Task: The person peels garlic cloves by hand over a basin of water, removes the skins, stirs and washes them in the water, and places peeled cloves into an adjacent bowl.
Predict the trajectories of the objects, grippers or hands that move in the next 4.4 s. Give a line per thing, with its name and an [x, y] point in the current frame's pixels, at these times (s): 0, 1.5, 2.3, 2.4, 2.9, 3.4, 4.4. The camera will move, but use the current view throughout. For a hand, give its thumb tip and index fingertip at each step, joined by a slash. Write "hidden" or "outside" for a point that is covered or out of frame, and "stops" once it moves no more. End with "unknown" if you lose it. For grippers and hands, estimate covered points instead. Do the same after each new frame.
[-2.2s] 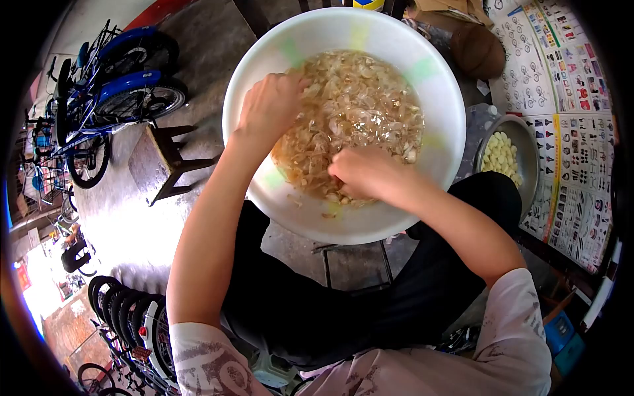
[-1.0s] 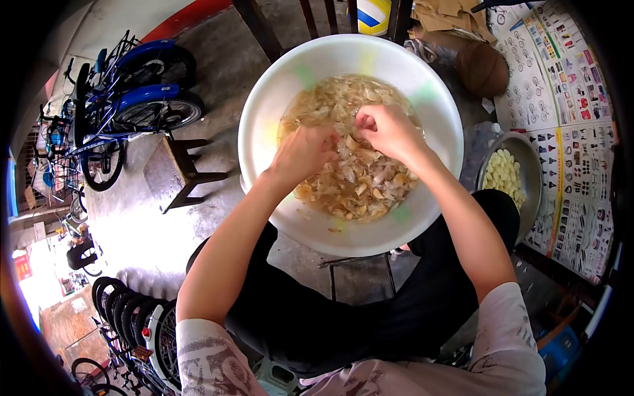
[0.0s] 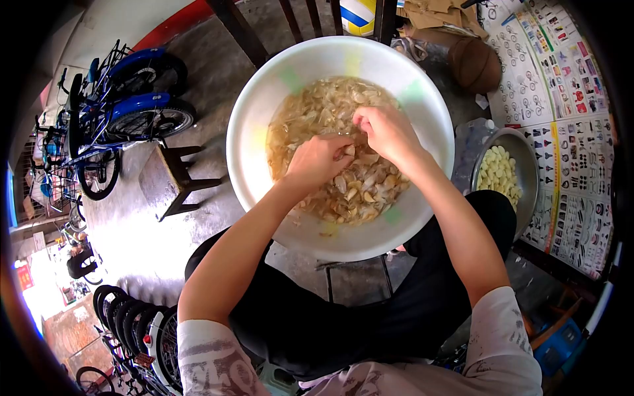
pale peeled garlic clove: hidden [299, 136] [296, 126] [294, 124] [303, 126] hidden hidden
brown-skinned garlic clove: [349, 150] [320, 132] [320, 119] [321, 115] [324, 115] [333, 114] hidden
left hand: [349, 159]/[349, 149] [322, 143]/[327, 126] [329, 129]/[324, 119] [320, 121]/[319, 117] [328, 125]/[319, 112] [333, 125]/[330, 106] [318, 129]/[340, 104]
right hand: [366, 129]/[359, 127] [333, 132]/[334, 122] [337, 124]/[340, 117] [336, 124]/[339, 117] [336, 122]/[327, 106] [340, 120]/[340, 109] [342, 114]/[343, 117]

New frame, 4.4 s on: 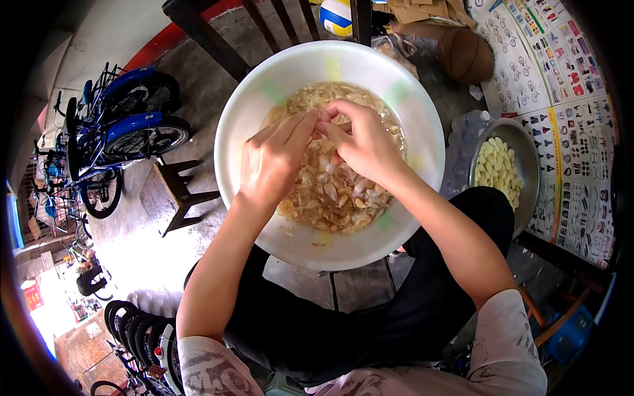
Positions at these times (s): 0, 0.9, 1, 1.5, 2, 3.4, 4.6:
pale peeled garlic clove: hidden [281, 145] [284, 150] [277, 139] [272, 138] [260, 131] hidden
brown-skinned garlic clove: hidden [310, 145] [312, 153] [310, 137] [305, 139] [309, 122] hidden
left hand: [298, 141]/[315, 114] [307, 151]/[308, 137] [311, 161]/[313, 145] [308, 150]/[303, 138] [302, 149]/[291, 140] [289, 128]/[280, 126] [281, 138]/[274, 138]
right hand: [320, 124]/[321, 126] [318, 143]/[310, 133] [321, 153]/[315, 143] [320, 149]/[309, 134] [312, 145]/[304, 135] [308, 131]/[302, 117] [345, 138]/[342, 145]

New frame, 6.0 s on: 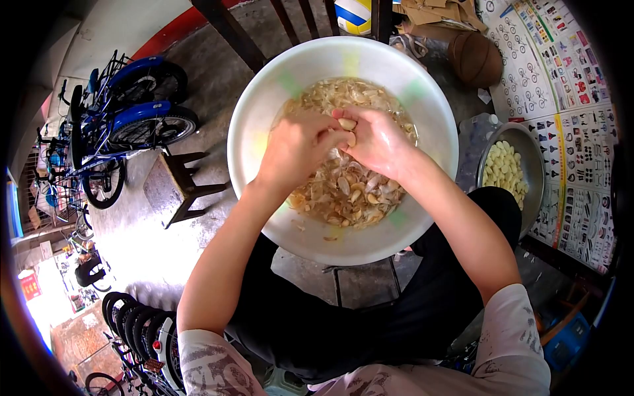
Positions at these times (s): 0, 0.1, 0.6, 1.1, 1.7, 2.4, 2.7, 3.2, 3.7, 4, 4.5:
pale peeled garlic clove: hidden hidden hidden [291, 119] [283, 125] [275, 133] [284, 137] [284, 134] hidden hidden hidden
slender yellowish garlic clove: [347, 124] [346, 122] [339, 113] [332, 103] [332, 106] [331, 112] [324, 128] [323, 128] [322, 132] [318, 128] [291, 111]
left hand: [338, 130]/[335, 124] [345, 144]/[342, 133] [322, 121]/[319, 117] [317, 104]/[320, 114] [302, 132]/[293, 134] [301, 132]/[290, 132] [317, 138]/[323, 114] [321, 139]/[317, 127] [310, 138]/[316, 127] [307, 133]/[314, 123] [297, 121]/[296, 116]
right hand: [347, 108]/[336, 114] [346, 110]/[336, 115] [336, 112]/[322, 112] [342, 105]/[325, 105] [340, 108]/[327, 108] [340, 111]/[324, 117] [332, 122]/[317, 129] [336, 126]/[339, 149] [329, 131]/[324, 157] [324, 133]/[317, 153] [349, 152]/[349, 157]

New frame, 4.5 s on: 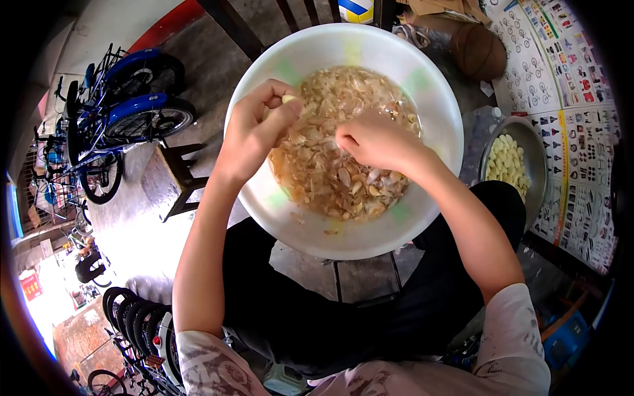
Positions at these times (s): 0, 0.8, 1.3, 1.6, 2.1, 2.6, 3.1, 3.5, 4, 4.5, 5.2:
plump garlic clove with papery skin: hidden hidden hidden hidden hidden hidden [320, 104] [324, 105] [333, 114] [337, 130] [333, 136]
left hand: [296, 109]/[295, 104] [284, 89]/[284, 111] [288, 107]/[301, 109] [285, 106]/[296, 106] [286, 108]/[298, 113] [291, 114]/[299, 120] [320, 114]/[314, 110] [323, 115]/[322, 104] [332, 125]/[323, 123] [334, 142]/[333, 135] [330, 151]/[334, 135]
right hand: [350, 142]/[350, 147] [369, 137]/[372, 135] [372, 147]/[371, 146] [348, 146]/[354, 147] [341, 154]/[348, 146] [340, 142]/[339, 143] [332, 102]/[320, 112] [337, 112]/[337, 123] [357, 129]/[358, 125] [357, 137]/[359, 139] [356, 137]/[365, 138]

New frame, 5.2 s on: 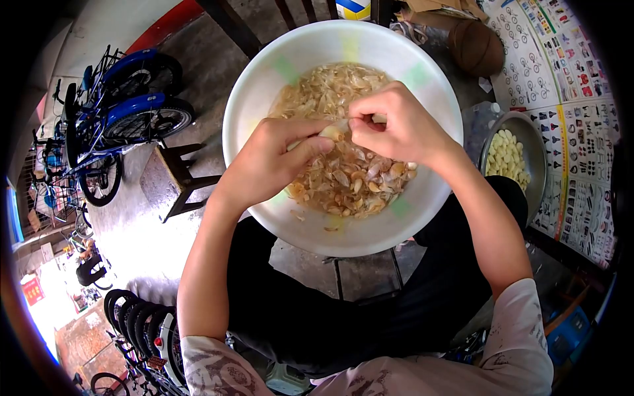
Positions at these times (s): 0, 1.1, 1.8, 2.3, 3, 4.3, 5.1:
pale peeled garlic clove: hidden [310, 131] [308, 133] [314, 150] hidden [304, 140] [307, 133]
brown-skinned garlic clove: [379, 118] hidden hidden hidden [392, 111] [406, 102] [396, 119]
plump garlic clove with papery skin: [332, 132] [335, 119] [336, 122] [332, 112] [322, 105] [318, 101] [332, 118]
left hand: [330, 146]/[333, 131] [340, 126]/[338, 118] [342, 134]/[348, 126] [336, 118]/[344, 121] [333, 114]/[329, 105] [318, 103]/[326, 101] [338, 134]/[325, 124]
right hand: [355, 132]/[364, 133] [355, 124]/[354, 111] [353, 125]/[355, 118] [350, 126]/[357, 123] [349, 120]/[347, 105] [365, 111]/[357, 104] [348, 117]/[356, 114]

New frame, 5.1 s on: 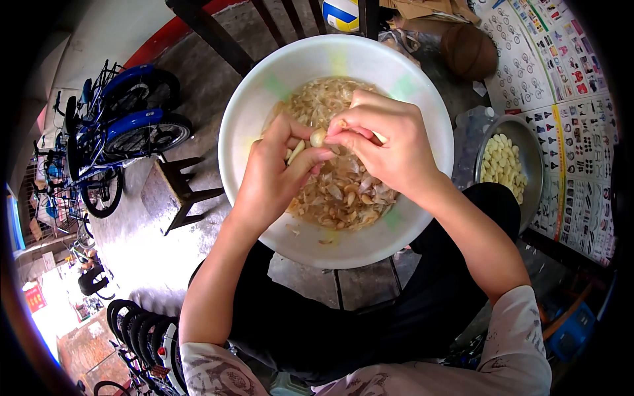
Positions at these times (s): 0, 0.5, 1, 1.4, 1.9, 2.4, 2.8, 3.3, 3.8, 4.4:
pale peeled garlic clove: [295, 152] [288, 150] [277, 170] [298, 156] [301, 158] [304, 160] [292, 168] [295, 164] [298, 159] [286, 165]
brown-skinned garlic clove: [379, 137] [366, 142] [377, 143] [377, 133] [374, 138] [372, 141] [370, 143] [367, 146] hidden hidden
plump garlic clove with papery skin: [318, 138] [319, 134] [304, 118] [322, 143] [329, 136] [333, 146] [304, 128] [315, 140] [320, 147] [318, 145]
left hand: [324, 152]/[312, 142] [312, 133]/[326, 135] [287, 115]/[315, 115] [333, 154]/[321, 134] [332, 161]/[321, 138] [337, 158]/[336, 143] [306, 132]/[313, 130] [314, 151]/[304, 130] [327, 164]/[317, 144] [317, 156]/[320, 150]
right hand: [333, 137]/[340, 133] [331, 141]/[339, 134] [338, 152]/[346, 145] [331, 144]/[332, 133] [338, 149]/[343, 143] [340, 139]/[344, 135] [334, 146]/[343, 136] [320, 154]/[320, 132] [329, 148]/[314, 136] [329, 145]/[317, 135]

